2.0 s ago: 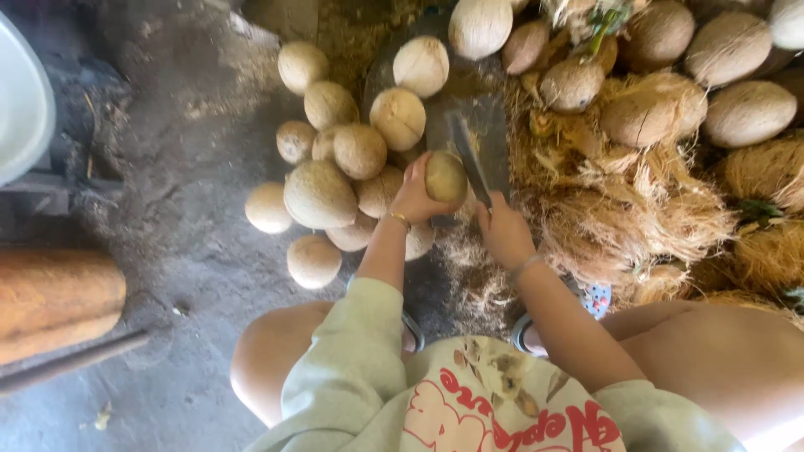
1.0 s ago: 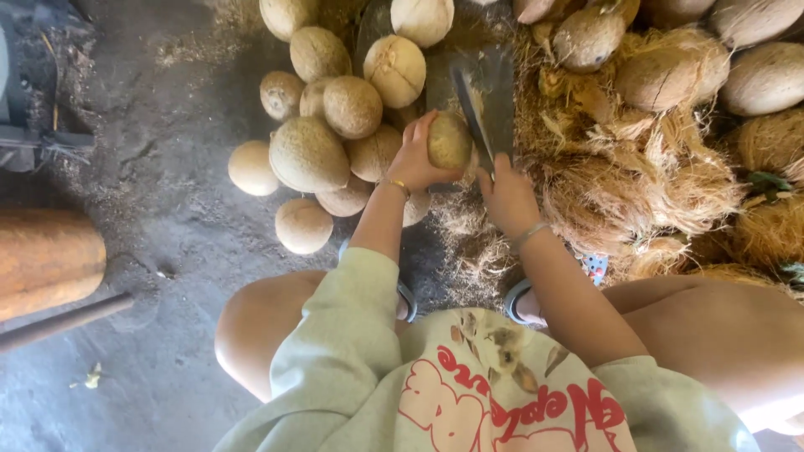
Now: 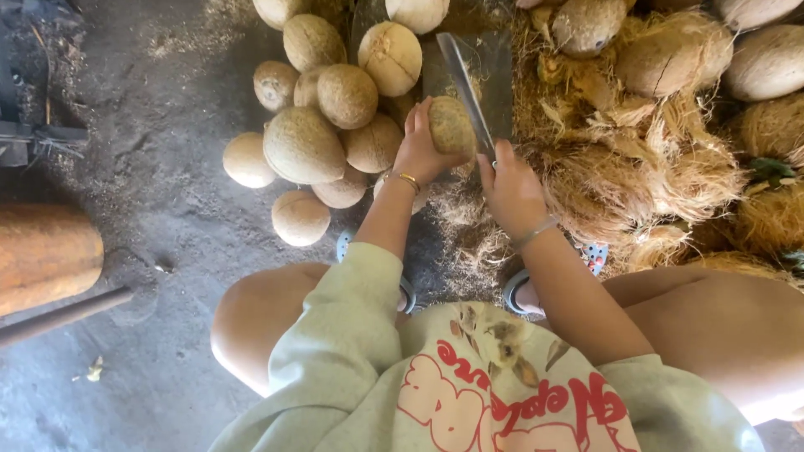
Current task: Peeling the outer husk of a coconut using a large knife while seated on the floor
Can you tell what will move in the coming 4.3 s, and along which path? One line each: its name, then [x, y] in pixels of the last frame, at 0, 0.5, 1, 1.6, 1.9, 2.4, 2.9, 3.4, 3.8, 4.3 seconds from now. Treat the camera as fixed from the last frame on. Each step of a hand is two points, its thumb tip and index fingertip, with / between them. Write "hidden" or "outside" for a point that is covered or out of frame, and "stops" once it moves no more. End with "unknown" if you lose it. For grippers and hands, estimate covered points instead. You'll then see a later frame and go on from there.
pale dehusked coconut: [451, 127] [446, 135] [447, 136] [448, 135] [446, 134] [446, 138] [446, 136] [441, 109] [444, 111] [447, 120]
large steel cleaver: [469, 100] [478, 113] [474, 98] [476, 94] [478, 103] [486, 93] [473, 83] [485, 114] [488, 89] [473, 91]
left hand: [469, 158]/[429, 97] [461, 168]/[426, 97] [464, 165]/[423, 100] [460, 172]/[428, 102] [458, 172]/[427, 101] [456, 179]/[427, 106] [457, 175]/[426, 100] [458, 125]/[423, 92] [463, 141]/[423, 87] [461, 154]/[424, 97]
right hand: [482, 160]/[493, 159] [487, 162]/[497, 167] [482, 155]/[493, 160] [482, 150]/[491, 158] [479, 155]/[490, 157] [491, 148]/[495, 158] [481, 144]/[486, 155] [491, 168]/[502, 176] [502, 151]/[508, 158] [484, 151]/[501, 157]

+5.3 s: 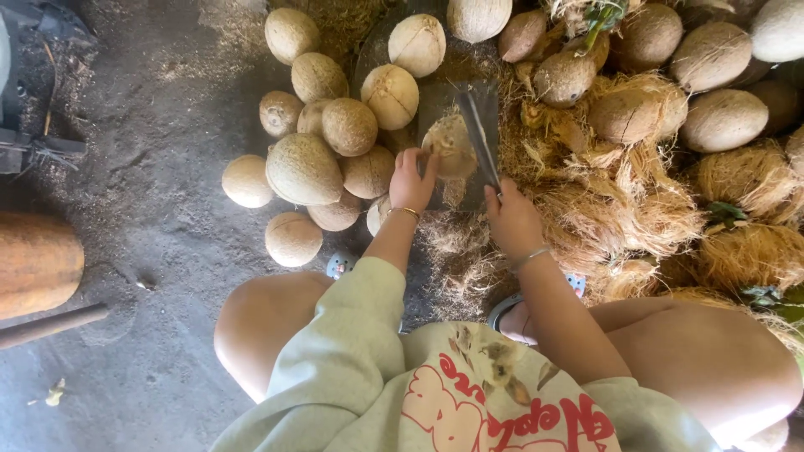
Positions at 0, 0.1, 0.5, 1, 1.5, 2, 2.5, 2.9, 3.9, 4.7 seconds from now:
large steel cleaver: [479, 138] [484, 137] [499, 147] [494, 143] [483, 135] [489, 146] [492, 144] [486, 145] [490, 145] [506, 138]
left hand: [438, 160]/[422, 152] [437, 155]/[424, 142] [461, 163]/[442, 147] [466, 175]/[428, 147] [462, 167]/[427, 131] [462, 170]/[428, 134] [458, 172]/[434, 133] [454, 168]/[441, 134] stops

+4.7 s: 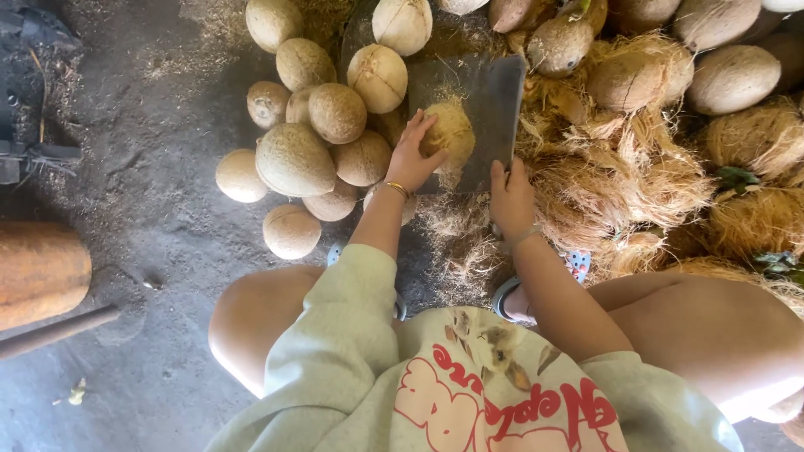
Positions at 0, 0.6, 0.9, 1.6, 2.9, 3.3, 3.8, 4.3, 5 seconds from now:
large steel cleaver: [502, 113] [494, 117] [491, 122] [489, 103] [480, 117] [480, 117] [496, 107] [480, 104] [501, 96]

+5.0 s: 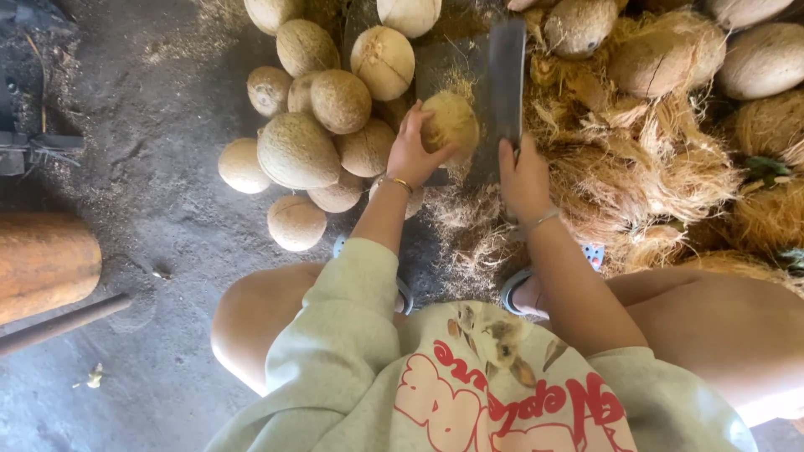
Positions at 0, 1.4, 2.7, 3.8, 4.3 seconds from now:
pale dehusked coconut: [448, 126] [440, 126] [441, 131] [444, 149] [442, 147]
large steel cleaver: [507, 84] [477, 95] [481, 104] [481, 114] [483, 115]
left hand: [457, 147]/[432, 115] [444, 144]/[418, 115] [442, 150]/[418, 119] [443, 185]/[437, 124] [443, 182]/[431, 122]
right hand: [502, 142]/[503, 149] [487, 153]/[487, 152] [486, 154]/[484, 157] [480, 151]/[479, 148] [471, 160]/[473, 147]

